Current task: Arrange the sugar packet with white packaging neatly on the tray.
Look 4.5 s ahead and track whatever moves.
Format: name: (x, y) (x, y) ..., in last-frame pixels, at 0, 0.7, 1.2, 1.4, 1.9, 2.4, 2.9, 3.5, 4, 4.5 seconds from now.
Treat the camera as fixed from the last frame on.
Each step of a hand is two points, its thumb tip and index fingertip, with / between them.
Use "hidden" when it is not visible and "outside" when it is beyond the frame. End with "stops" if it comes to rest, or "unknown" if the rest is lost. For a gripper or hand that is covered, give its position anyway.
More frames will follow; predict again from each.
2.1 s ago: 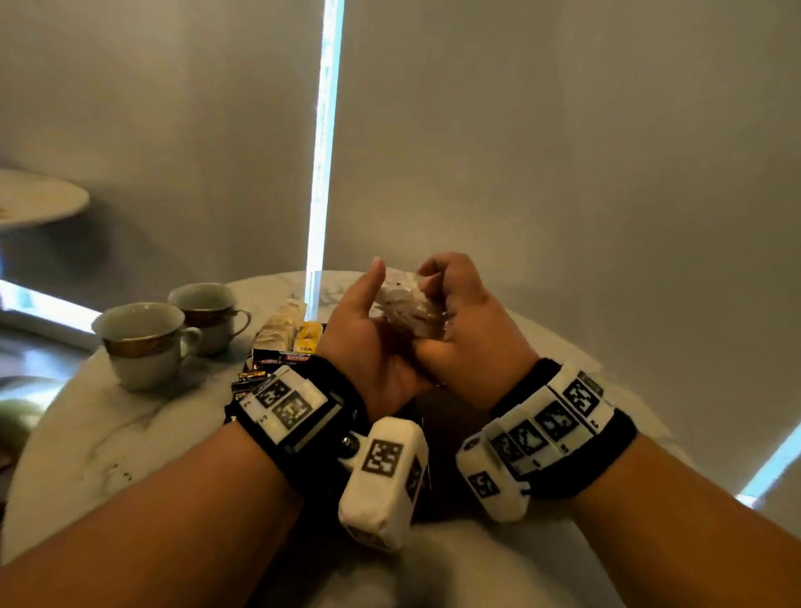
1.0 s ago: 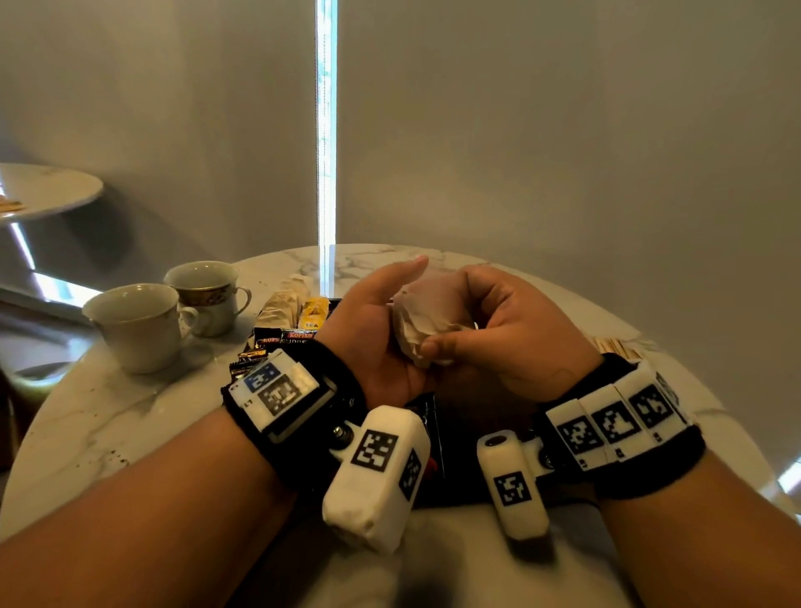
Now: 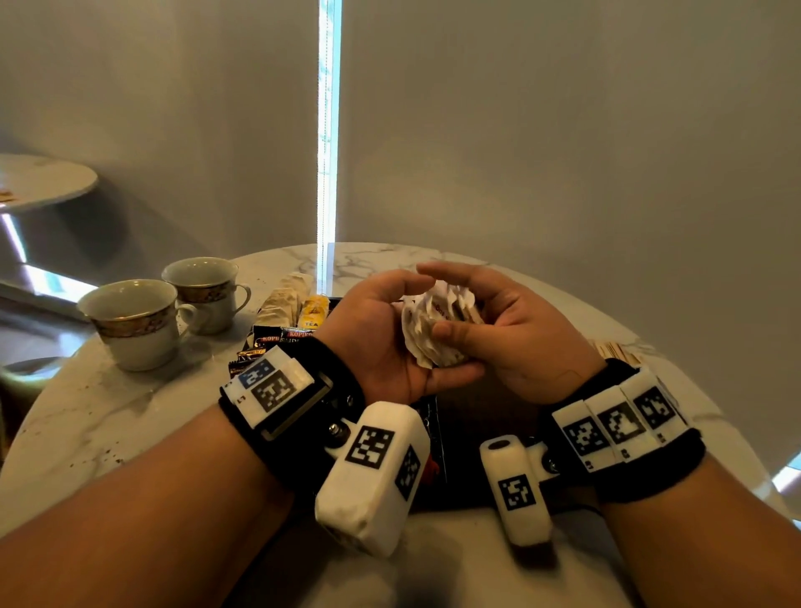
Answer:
bunch of white sugar packets: (437, 322) (441, 331) (447, 319) (447, 315) (438, 327) (414, 306) (404, 311) (412, 326) (404, 313) (393, 302)
white sugar packet: hidden hidden hidden hidden hidden (436, 279) (450, 286) (464, 289) (458, 273) (458, 326)
left hand: (432, 286)/(478, 303) (428, 304)/(478, 314) (436, 284)/(479, 305) (433, 277)/(479, 307) (455, 291)/(485, 311) (437, 287)/(447, 289) (422, 291)/(437, 270) (452, 290)/(441, 294) (424, 277)/(423, 282) (409, 267)/(408, 278)
right hand: (432, 328)/(422, 265) (422, 347)/(433, 302) (416, 350)/(425, 270) (415, 355)/(422, 268) (416, 369)/(417, 266) (437, 287)/(448, 291) (449, 295)/(453, 286) (452, 292)/(460, 262) (469, 282)/(461, 273) (469, 336)/(462, 337)

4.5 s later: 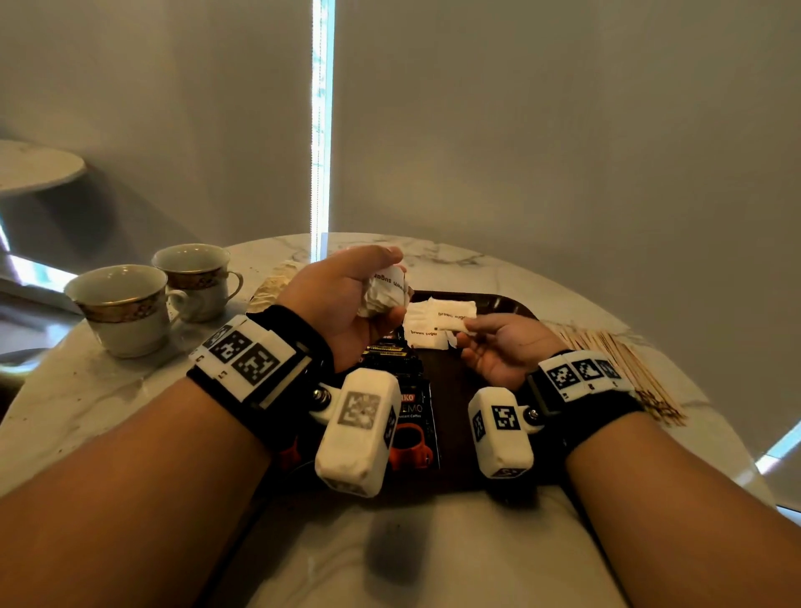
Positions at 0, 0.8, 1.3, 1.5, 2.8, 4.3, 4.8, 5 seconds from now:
bunch of white sugar packets: (387, 288) (385, 291) (386, 292) (386, 293) (397, 292) (399, 322) (390, 310) (388, 301)
white sugar packet: (452, 315) (428, 337) (427, 340) stops
white sugar packet: hidden hidden hidden hidden hidden (454, 317) (436, 287) (473, 270)
left hand: (403, 253)/(401, 264) (403, 255)/(398, 265) (403, 257)/(401, 266) (402, 257)/(402, 265) (398, 285)/(413, 271) (441, 286)/(433, 293) (415, 268)/(413, 270) (407, 272)/(409, 272)
right hand: (463, 325)/(456, 325) (452, 343)/(443, 332) (450, 341)/(443, 337) (448, 338)/(443, 338) (459, 298)/(451, 312) (445, 283)/(446, 268) (450, 282)/(452, 280) (487, 271)/(488, 268)

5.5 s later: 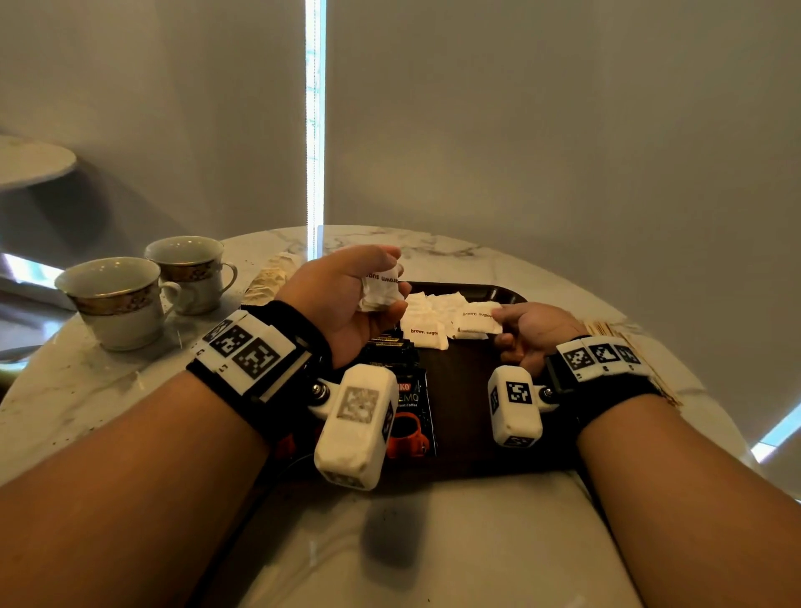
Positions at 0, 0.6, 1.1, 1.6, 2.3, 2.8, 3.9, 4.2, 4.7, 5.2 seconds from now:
bunch of white sugar packets: (380, 287) (380, 288) (379, 288) (380, 288) (386, 301) (385, 303) (387, 305) (383, 294) stops
white sugar packet: (478, 317) (466, 330) (466, 328) (461, 332) (461, 332) (461, 332) (461, 332) (461, 332) hidden hidden
white sugar packet: hidden hidden hidden hidden (418, 266) (434, 273) (432, 278) (458, 273) (433, 332) (429, 336)
left hand: (395, 264)/(403, 257) (396, 264)/(403, 258) (395, 264)/(404, 256) (395, 267)/(403, 258) (408, 278)/(415, 269) (395, 278)/(414, 265) (410, 272)/(408, 269) (404, 260)/(399, 263) stops
right hand: (493, 314)/(482, 321) (486, 325)/(474, 317) (491, 328)/(475, 320) (493, 322)/(485, 317) (447, 262)/(442, 281) (451, 266)/(453, 263) (437, 278)/(441, 276) (462, 277)/(466, 276) (450, 335)/(448, 331) (451, 340)/(432, 331)

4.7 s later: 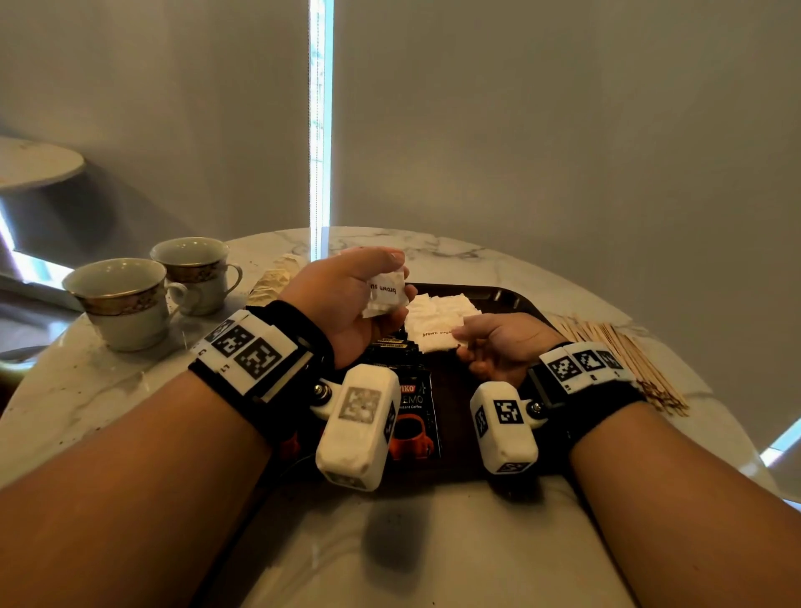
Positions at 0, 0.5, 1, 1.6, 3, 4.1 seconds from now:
white sugar packet: hidden hidden hidden hidden (431, 274) (432, 291)
left hand: (405, 259)/(404, 258) (406, 262)/(407, 262) (407, 262)/(406, 263) (404, 263)/(404, 260) (412, 271)/(418, 267) (413, 263)/(416, 268)
right hand: (454, 336)/(453, 332) (455, 341)/(437, 332) (454, 342)/(449, 329) (454, 341)/(446, 334) (438, 285)/(442, 284) (444, 278)/(444, 275)

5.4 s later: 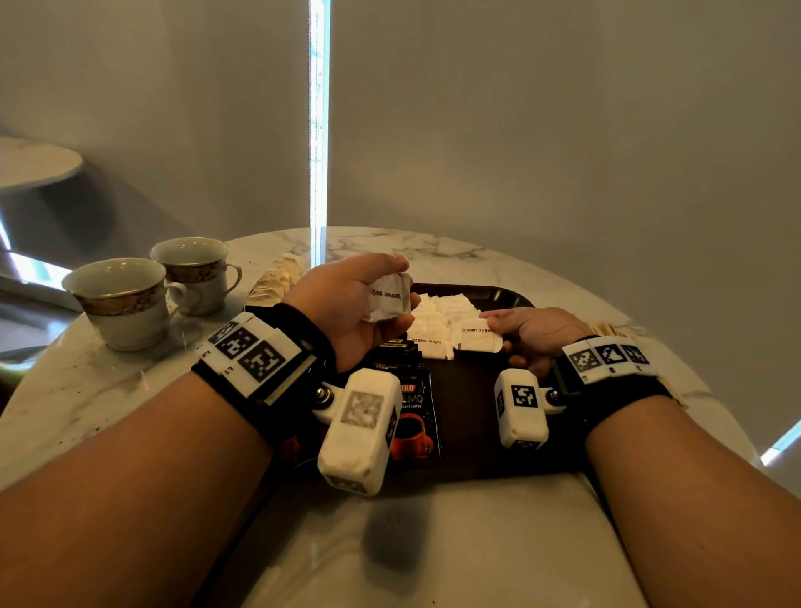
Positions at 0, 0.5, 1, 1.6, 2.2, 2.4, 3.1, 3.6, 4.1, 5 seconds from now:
white sugar packet: hidden hidden hidden hidden hidden (411, 283) (434, 271) (451, 295) (439, 301) (431, 286)
left hand: (408, 262)/(406, 268) (408, 265)/(406, 268) (408, 267)/(406, 270) (401, 274)/(410, 268) (389, 285)/(412, 270) (403, 288)/(419, 271) (414, 257)/(420, 270) (422, 263)/(420, 270) (423, 274)/(417, 274) (405, 251)/(407, 267)
right hand: (491, 323)/(478, 321) (488, 323)/(483, 329) (489, 325)/(479, 328) (494, 333)/(487, 325) (500, 309)/(499, 312) (496, 268)/(491, 278) (445, 284)/(449, 281) (452, 272)/(449, 264) (440, 273)/(442, 273) (444, 278)/(444, 279)

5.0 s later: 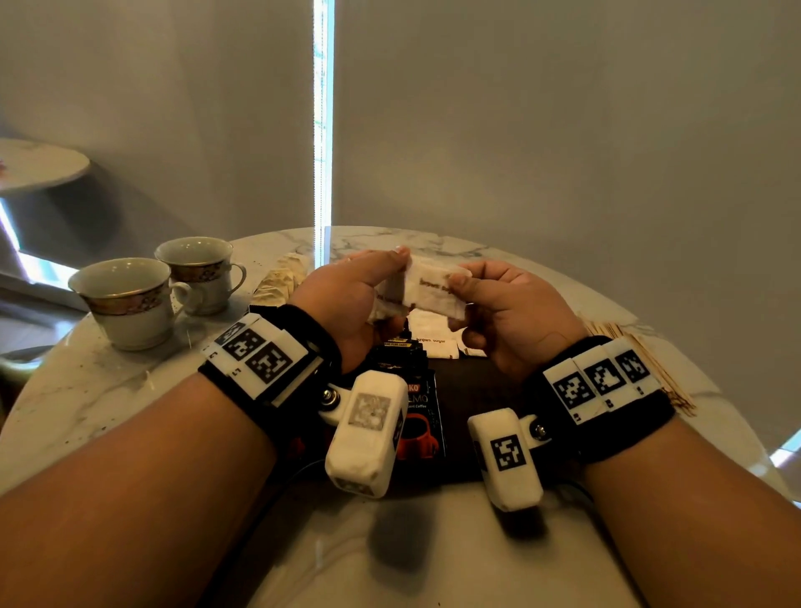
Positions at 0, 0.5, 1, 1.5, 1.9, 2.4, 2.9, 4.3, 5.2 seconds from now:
bunch of white sugar packets: (389, 297) (386, 291) (384, 290) (386, 293) (386, 293) (384, 293) (395, 299) (396, 314) (389, 301)
white sugar packet: (436, 286) (452, 331) (441, 342) (436, 346) (437, 352) stops
white sugar packet: hidden hidden hidden hidden hidden hidden (401, 296) (447, 311) (437, 294)
left hand: (409, 250)/(412, 267) (400, 249)/(405, 264) (401, 249)/(405, 263) (404, 255)/(406, 264) (406, 258)/(407, 263) (404, 258)/(405, 262) (399, 287)/(427, 264) (440, 281)/(428, 279) (416, 263)/(410, 263)
right hand: (449, 278)/(449, 279) (467, 324)/(458, 327) (460, 340)/(455, 329) (462, 344)/(454, 335) (458, 331)/(458, 334) (445, 316)/(434, 337) (466, 277)/(454, 291) (432, 281)/(432, 284) (451, 277)/(448, 278)

